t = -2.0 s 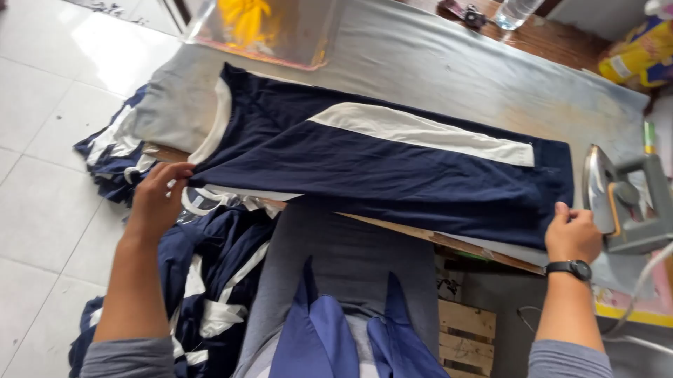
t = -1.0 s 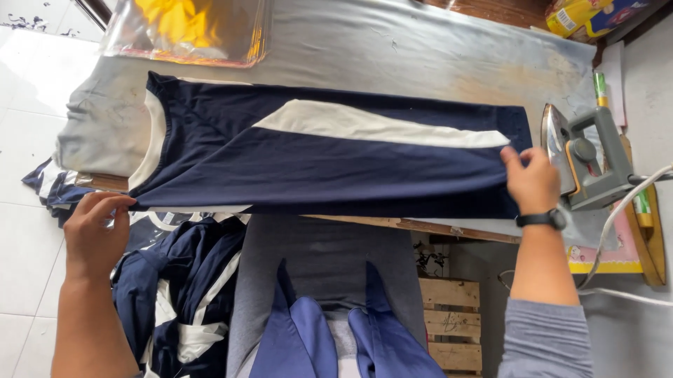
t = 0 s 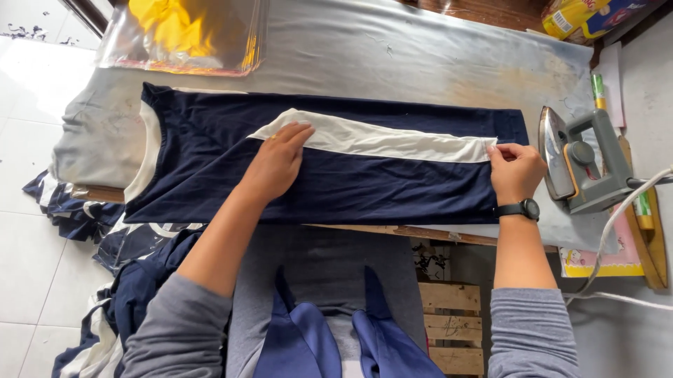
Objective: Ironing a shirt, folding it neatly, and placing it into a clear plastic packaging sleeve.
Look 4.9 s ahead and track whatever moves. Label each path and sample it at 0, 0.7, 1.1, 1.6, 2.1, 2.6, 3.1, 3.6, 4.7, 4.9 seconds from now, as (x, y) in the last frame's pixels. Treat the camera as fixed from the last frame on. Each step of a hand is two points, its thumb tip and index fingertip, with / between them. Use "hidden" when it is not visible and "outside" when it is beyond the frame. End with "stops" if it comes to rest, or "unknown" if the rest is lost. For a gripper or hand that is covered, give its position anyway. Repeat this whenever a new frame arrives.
gray corded iron: (582, 160) (582, 160) (582, 160) (582, 160) (574, 156) (418, 164) (335, 142) (309, 165) (400, 175) (404, 199)
left hand: (299, 150)/(314, 130) (296, 120)/(295, 113) (292, 114)/(286, 115) (353, 154)/(349, 131) (315, 147)/(306, 116) (265, 156)/(257, 128) (221, 159)/(219, 133) (207, 162)/(208, 137) (264, 130)/(261, 100) (321, 152)/(320, 124)
right hand: (491, 149)/(498, 147) (480, 200)/(481, 138) (482, 208)/(477, 140) (439, 167)/(453, 139) (571, 128)/(616, 132) (391, 177)/(420, 147) (308, 146)/(331, 117) (295, 159)/(303, 147) (374, 182)/(402, 156) (380, 223)/(399, 195)

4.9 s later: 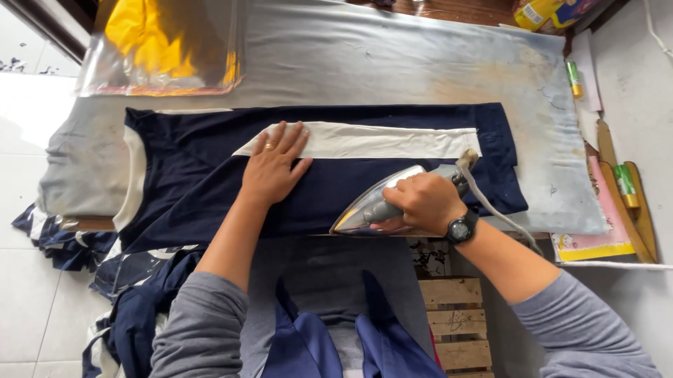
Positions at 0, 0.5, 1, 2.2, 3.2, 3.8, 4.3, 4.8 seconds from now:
navy and white shirt: (321, 171) (320, 173) (320, 173) (321, 174) (324, 173) (320, 173) (315, 173) (293, 173)
gray corded iron: (397, 202) (369, 197) (476, 185) (391, 147) (565, 161) (580, 161) stops
left hand: (312, 162)/(308, 135) (305, 161)/(305, 136) (290, 159)/(288, 134) (281, 153)/(278, 129) stops
right hand: (376, 227)/(392, 197) (345, 217)/(362, 187) (457, 197)/(484, 172) (364, 158)/(388, 129) (548, 128)/(598, 141) (449, 154)/(465, 131) (475, 150)/(502, 140) (415, 157)/(418, 132)

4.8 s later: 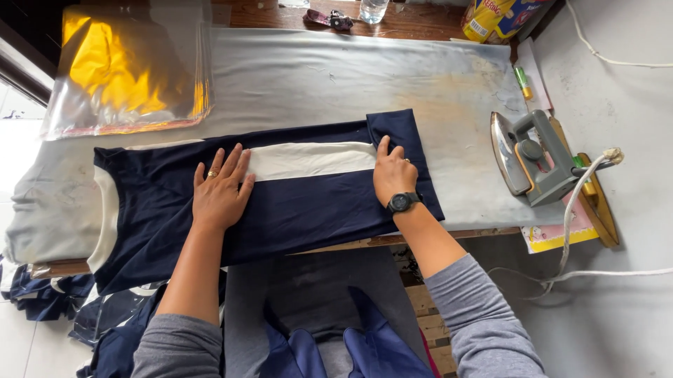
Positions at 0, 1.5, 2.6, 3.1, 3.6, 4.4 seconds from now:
navy and white shirt: (268, 192) (275, 195) (272, 192) (275, 191) (281, 189) (362, 185)
left hand: (252, 177)/(248, 153) (251, 176)/(247, 151) (363, 161)/(354, 136) (280, 189)/(263, 165) (231, 227)/(215, 199) (318, 207)/(321, 186)
right hand: (387, 166)/(387, 141) (368, 184)/(380, 151) (370, 166)/(381, 139) (387, 170)/(391, 149) (414, 174)/(412, 134) (455, 151)/(437, 112)

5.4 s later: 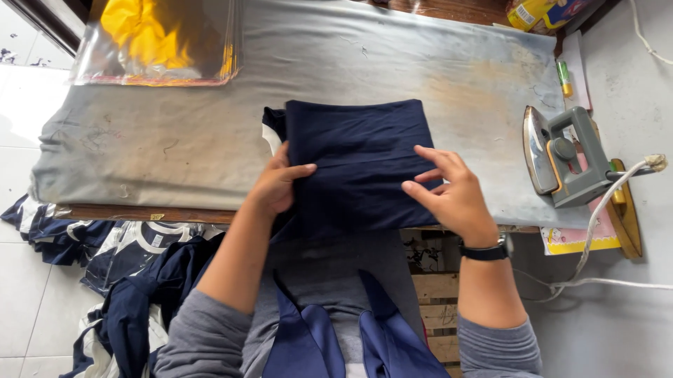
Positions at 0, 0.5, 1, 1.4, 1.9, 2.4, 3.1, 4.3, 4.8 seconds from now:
navy and white shirt: (352, 168) (338, 169) (335, 169) (337, 174) (341, 171) stops
gray corded iron: (566, 155) (566, 155) (566, 155) (566, 155) (566, 155) (559, 153) (361, 125) (408, 205) (454, 131)
left hand: (318, 168)/(306, 138) (282, 166)/(262, 136) (275, 164)/(251, 123) (301, 129)/(280, 108) (303, 195)/(288, 158) (264, 236)/(262, 226) (275, 227)/(269, 228) (269, 234)/(261, 226) (267, 236)/(259, 223)
right hand: (405, 187)/(416, 148) (405, 162)/(410, 141) (371, 146)/(388, 119) (371, 117)/(390, 99) (395, 183)/(407, 150) (551, 129)/(591, 131) (338, 138)/(359, 105) (387, 243)/(399, 210) (428, 101)/(465, 111)

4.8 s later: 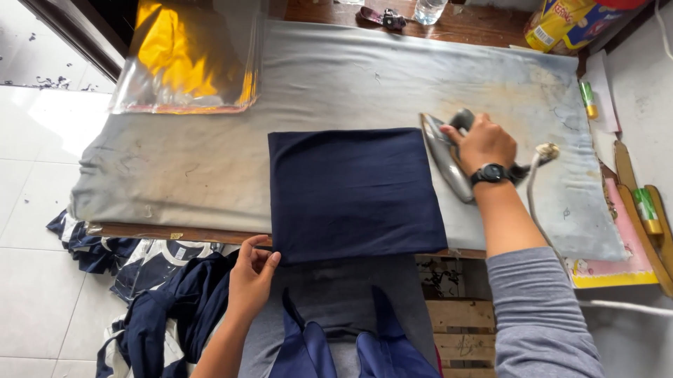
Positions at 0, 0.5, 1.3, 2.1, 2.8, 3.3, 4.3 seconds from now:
navy and white shirt: (354, 194) (354, 191) (394, 127) (369, 165) (371, 168) (373, 172) (366, 171)
gray corded iron: (463, 155) (509, 160) (509, 160) (509, 160) (509, 160) (498, 155) (423, 138)
left hand: (277, 255)/(270, 241) (317, 231)/(314, 209) (299, 113)/(340, 103) (338, 222)/(317, 196) (347, 252)/(341, 233) (345, 265)/(341, 243) (347, 261)/(348, 247)
right hand: (439, 124)/(478, 132) (411, 163)/(431, 160) (380, 194)/(350, 187) (435, 182)/(446, 182) (412, 197)/(419, 173) (488, 130)/(523, 130) (416, 102)/(446, 110)

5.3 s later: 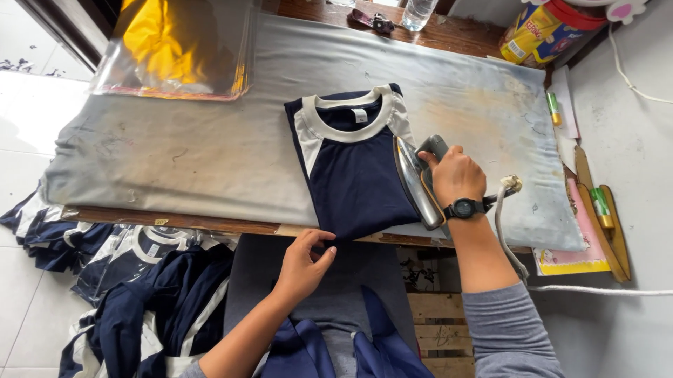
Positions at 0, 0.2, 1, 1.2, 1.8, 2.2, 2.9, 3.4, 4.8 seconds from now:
gray corded iron: (429, 181) (429, 164) (415, 190) (374, 176) (336, 157) (327, 159) (375, 202) (371, 162) (435, 167)
left hand: (335, 249)/(336, 239) (336, 250)/(337, 239) (332, 253)/(330, 233) (327, 252)/(325, 232) (322, 250)/(315, 225) (325, 252)/(330, 238) (295, 234)/(300, 225) (288, 232)/(294, 222) (323, 149)/(311, 130)
right hand: (420, 151)/(452, 164) (423, 131)/(452, 144) (399, 161)/(436, 172) (368, 151)/(401, 155) (325, 148)/(354, 140) (322, 154)/(346, 141) (364, 208)/(387, 186) (348, 166)/(371, 146) (404, 171)/(430, 162)

